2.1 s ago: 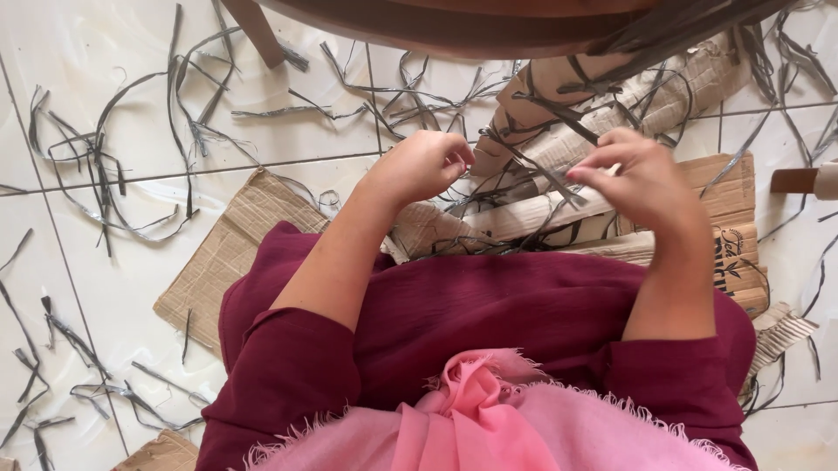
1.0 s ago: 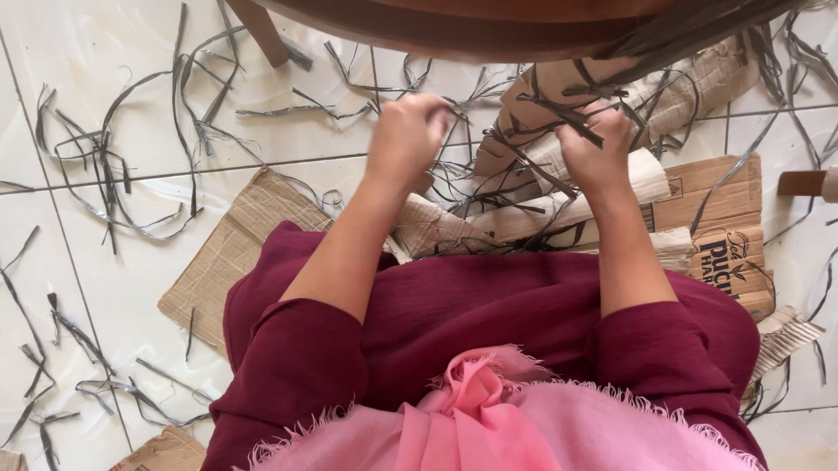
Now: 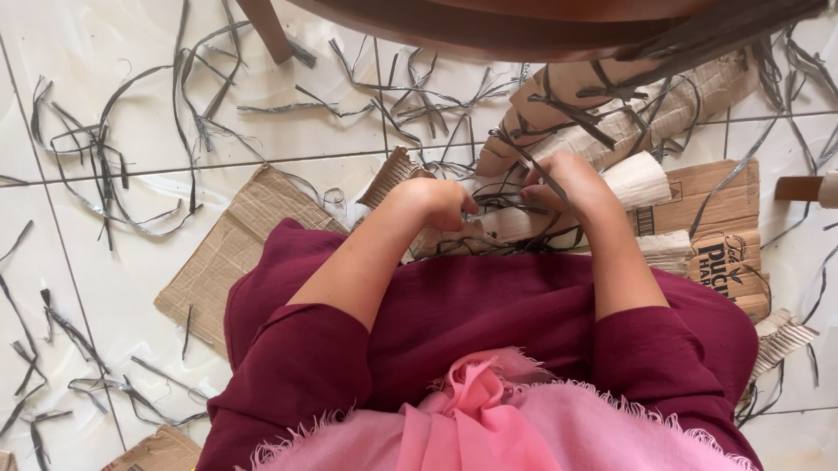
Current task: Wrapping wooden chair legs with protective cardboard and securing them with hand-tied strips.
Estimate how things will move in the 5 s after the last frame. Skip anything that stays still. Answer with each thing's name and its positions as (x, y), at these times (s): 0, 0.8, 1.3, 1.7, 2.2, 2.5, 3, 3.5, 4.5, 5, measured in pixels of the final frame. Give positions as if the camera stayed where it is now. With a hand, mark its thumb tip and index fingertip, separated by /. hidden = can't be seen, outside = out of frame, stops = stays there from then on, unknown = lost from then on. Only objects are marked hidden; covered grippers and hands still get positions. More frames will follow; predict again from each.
thin grey plastic tying strip: (495, 199) (504, 191) (487, 193) (487, 192) (512, 173) (505, 179) (506, 178) (494, 183) (503, 190) (508, 181)
left hand: (456, 222)/(475, 213) (493, 215)/(507, 176) (454, 189)/(459, 177) (479, 192)/(487, 163) (507, 193)/(512, 186) (483, 179)/(493, 173) (485, 91)/(467, 119) (474, 158)/(472, 160) (488, 190)/(486, 188) (503, 180)/(517, 178)
right hand: (520, 196)/(521, 191) (533, 223)/(533, 224) (505, 200)/(523, 190) (498, 196)/(498, 192) (526, 218)/(518, 180) (543, 186)/(537, 200) (636, 95)/(627, 93) (531, 132)/(525, 144) (517, 185)/(515, 182) (508, 197)/(507, 200)

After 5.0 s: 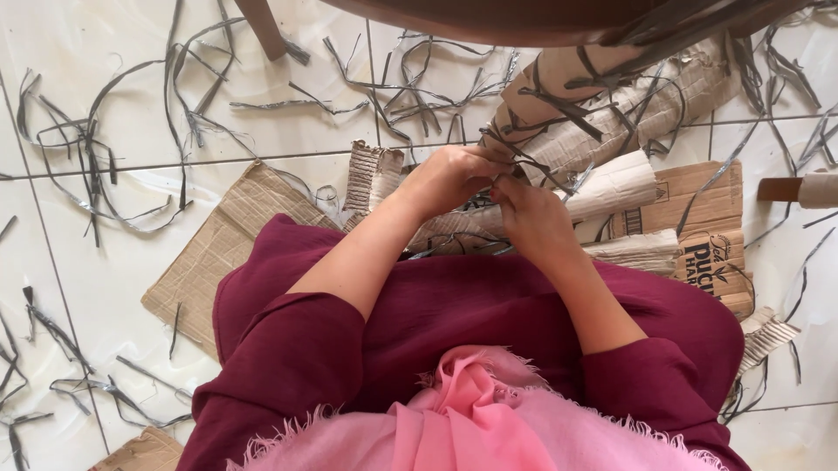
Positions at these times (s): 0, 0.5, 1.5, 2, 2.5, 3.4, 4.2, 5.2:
thin grey plastic tying strip: (500, 181) (497, 177) (486, 162) (489, 168) (485, 179) (482, 179) (493, 171) (481, 184)
left hand: (495, 179)/(508, 176) (496, 183)/(503, 182) (490, 160)/(483, 153) (489, 180)/(485, 171) (482, 185)/(485, 183) (445, 145)/(452, 143) (492, 171)/(491, 168) (474, 181)/(480, 136)
right hand: (500, 196)/(499, 199) (504, 170)/(499, 154) (498, 172)/(497, 169) (504, 169)/(514, 172) (496, 188)/(489, 167) (516, 173)/(511, 172) (496, 184)/(493, 186) (488, 188)/(486, 184)

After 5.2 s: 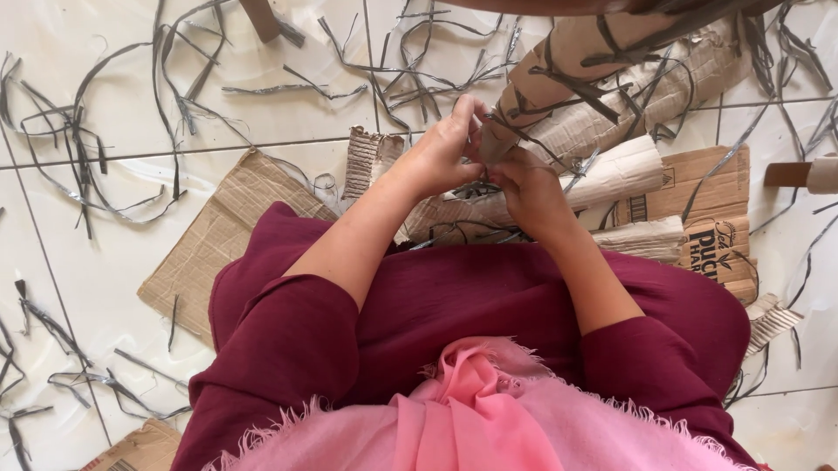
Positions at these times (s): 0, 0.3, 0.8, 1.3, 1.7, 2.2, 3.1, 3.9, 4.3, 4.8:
thin grey plastic tying strip: (484, 170) (484, 177) (478, 160) (482, 155) (493, 158) (489, 159) (491, 155) (486, 149) (494, 158) (491, 149)
left hand: (478, 167)/(484, 120) (483, 172)/(483, 181) (436, 139)/(443, 154) (463, 114)/(468, 122) (495, 154)/(490, 156) (492, 154)/(490, 147) (487, 161)/(489, 157) (481, 149)/(484, 154) (494, 163)/(493, 154) (493, 159)/(493, 155)
right hand: (492, 175)/(490, 171) (500, 176)/(490, 174) (531, 147)/(528, 152) (501, 179)/(495, 177) (502, 180)/(497, 175) (484, 180)/(481, 173) (495, 151)/(500, 152) (499, 151)/(489, 149) (496, 156)/(495, 157) (498, 150)/(493, 165)

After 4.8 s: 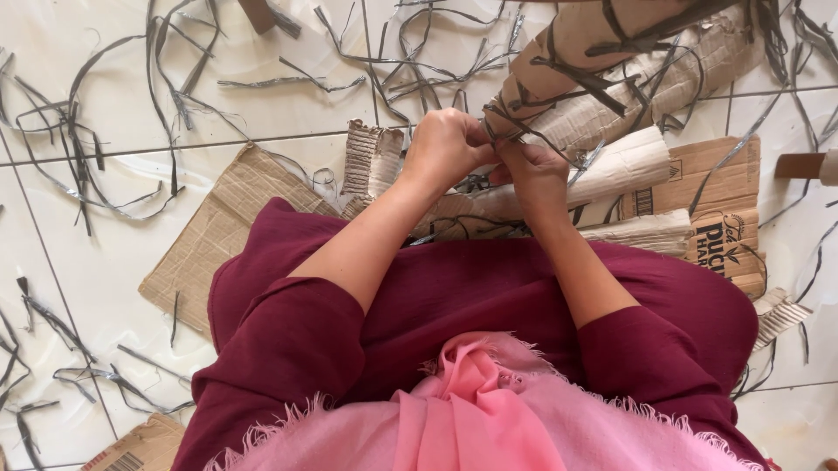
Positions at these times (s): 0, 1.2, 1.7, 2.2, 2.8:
thin grey plastic tying strip: (491, 141) (489, 184) (496, 146) (495, 135) (512, 128)
left hand: (492, 152)/(493, 148) (442, 214)/(446, 190) (462, 178)/(467, 151) (498, 161)/(487, 85) (527, 160)/(476, 72)
right hand: (497, 142)/(492, 157) (594, 225)/(593, 214) (512, 173)/(518, 170) (486, 130)/(496, 111) (488, 187)/(486, 174)

